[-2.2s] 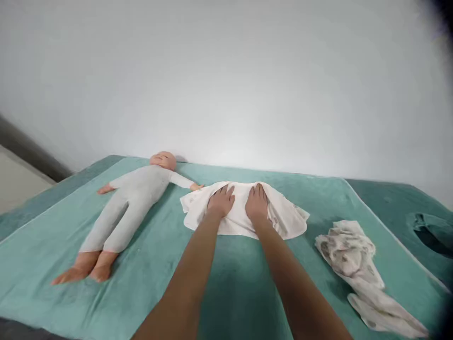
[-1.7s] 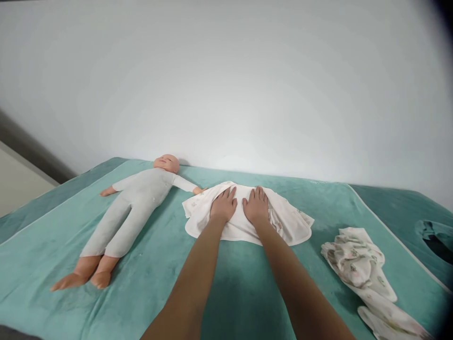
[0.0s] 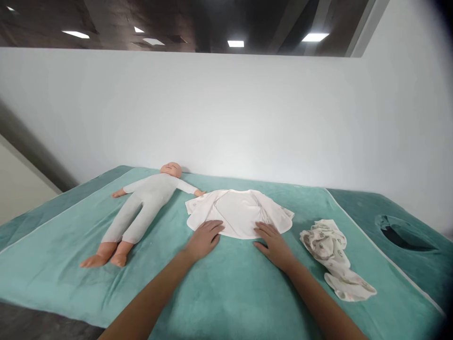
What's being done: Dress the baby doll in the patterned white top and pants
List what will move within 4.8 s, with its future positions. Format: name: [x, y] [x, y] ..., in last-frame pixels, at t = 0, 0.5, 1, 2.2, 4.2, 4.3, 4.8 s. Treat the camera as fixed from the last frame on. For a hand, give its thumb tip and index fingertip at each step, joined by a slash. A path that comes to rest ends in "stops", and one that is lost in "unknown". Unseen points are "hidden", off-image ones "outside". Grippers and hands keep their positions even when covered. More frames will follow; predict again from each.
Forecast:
baby doll: [152, 195] [152, 195] [152, 195] [152, 195] [167, 191] [184, 187] [247, 215]
patterned white top: [239, 213] [238, 215] [239, 217] [244, 219] [248, 226] stops
left hand: [218, 234]/[225, 227] [211, 234]/[215, 238] [218, 234]/[216, 240] [219, 229]/[219, 229] [163, 199]/[172, 200] [177, 198]/[187, 198] [243, 223]/[243, 215]
right hand: [260, 241]/[255, 230] [272, 239]/[266, 239] [292, 207]/[292, 209] [220, 215]/[224, 205] unknown

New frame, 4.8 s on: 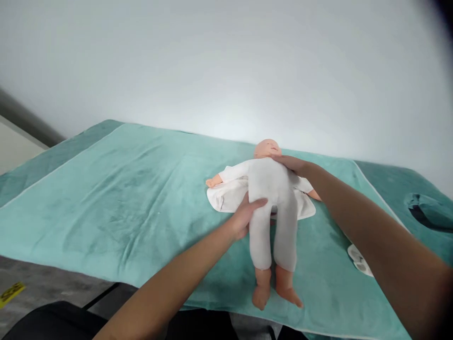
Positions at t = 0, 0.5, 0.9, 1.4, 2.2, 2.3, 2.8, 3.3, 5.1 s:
baby doll: [270, 189] [272, 193] [267, 192] [267, 192] [267, 192] [267, 192] [267, 187] [268, 182] [258, 185]
patterned white top: [258, 198] [258, 198] [259, 196] [259, 193] [259, 188] [260, 188] [262, 190] [266, 186] [264, 190]
left hand: [267, 199]/[262, 187] [248, 193]/[250, 195] [245, 194]/[247, 192] unknown
right hand: [270, 156]/[267, 161] [261, 160]/[270, 146] [232, 174]/[231, 169] [231, 173]/[234, 166] [239, 174]/[238, 170] [241, 173]/[241, 167] unknown

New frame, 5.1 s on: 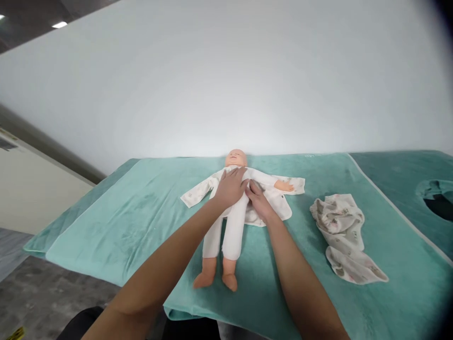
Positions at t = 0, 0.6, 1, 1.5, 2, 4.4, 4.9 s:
baby doll: [231, 196] [220, 194] [218, 193] [221, 196] [225, 201] stops
patterned white top: [249, 199] [245, 198] [239, 195] [234, 187] [229, 196] [97, 292] [97, 292]
patterned white pants: [343, 236] [343, 236] [343, 236] [343, 236] [343, 236] [220, 298] [165, 268]
left hand: [247, 180]/[249, 170] [245, 171]/[253, 168] [244, 177]/[250, 176] unknown
right hand: [244, 188]/[242, 178] [271, 184]/[270, 181] [285, 174]/[284, 181] [253, 191]/[250, 173] [235, 205]/[229, 190] [224, 259]/[254, 263] [153, 253]/[176, 234]

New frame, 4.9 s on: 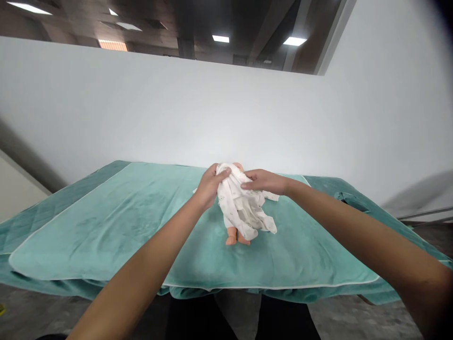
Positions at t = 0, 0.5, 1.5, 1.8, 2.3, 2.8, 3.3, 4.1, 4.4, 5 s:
patterned white pants: [242, 203] [243, 207] [238, 217] [237, 232] [235, 242] [231, 244] [235, 238] [237, 257] [231, 263] [244, 283]
left hand: [232, 169]/[226, 172] [247, 176]/[245, 173] [239, 186]/[236, 184] [244, 195]/[242, 197] [241, 206]/[237, 208] [254, 204]/[246, 211] [239, 203]/[233, 209] [257, 207]/[250, 214] [259, 225]/[253, 231] [269, 239]/[262, 247]
right hand: [243, 192]/[240, 192] [245, 165]/[239, 170] [243, 222]/[239, 218] [237, 219]/[230, 222] [235, 250]/[227, 248] [221, 276]/[222, 273] [237, 252]/[230, 241] [226, 291]/[224, 289] [214, 309]/[219, 303] outside

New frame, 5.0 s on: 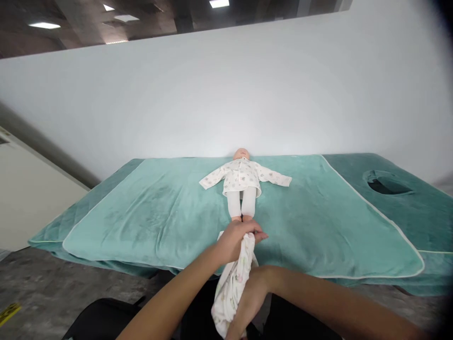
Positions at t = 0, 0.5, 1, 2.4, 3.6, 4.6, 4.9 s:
patterned white pants: [233, 280] [243, 257] [250, 254] [248, 239] [245, 205] [237, 203] [232, 204]
left hand: [266, 233]/[259, 241] [221, 234]/[217, 230] [239, 256]/[245, 229] [245, 223]/[246, 221] [240, 187]/[240, 186] [235, 187]/[238, 185] [231, 180]/[230, 182]
right hand: outside [254, 268]/[245, 261] [254, 248]/[245, 242] [256, 219]/[255, 219] [267, 197]/[259, 194] [246, 186]/[245, 190] [232, 186]/[234, 188]

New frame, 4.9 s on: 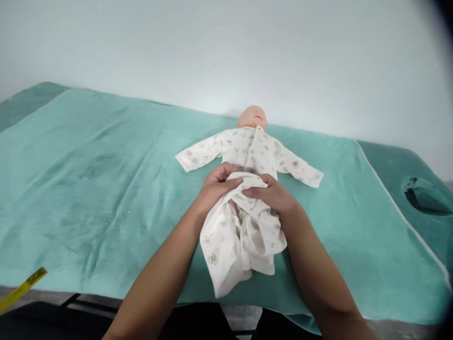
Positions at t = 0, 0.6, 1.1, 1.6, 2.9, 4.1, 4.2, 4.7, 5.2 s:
patterned white pants: [240, 230] [241, 226] [237, 233] [250, 233] [252, 219] [262, 232] [259, 235] [242, 264] [244, 261]
left hand: [244, 179]/[238, 178] [246, 181]/[239, 183] [246, 186]/[237, 183] [244, 218]/[251, 199] [241, 201]/[249, 186] [257, 242]/[244, 189] [261, 236]/[240, 193] [229, 286]/[213, 264] [232, 275]/[225, 250]
right hand: [243, 190]/[245, 192] [259, 190]/[247, 190] [248, 249]/[236, 227] [251, 199]/[237, 199] [265, 200]/[242, 196] unknown

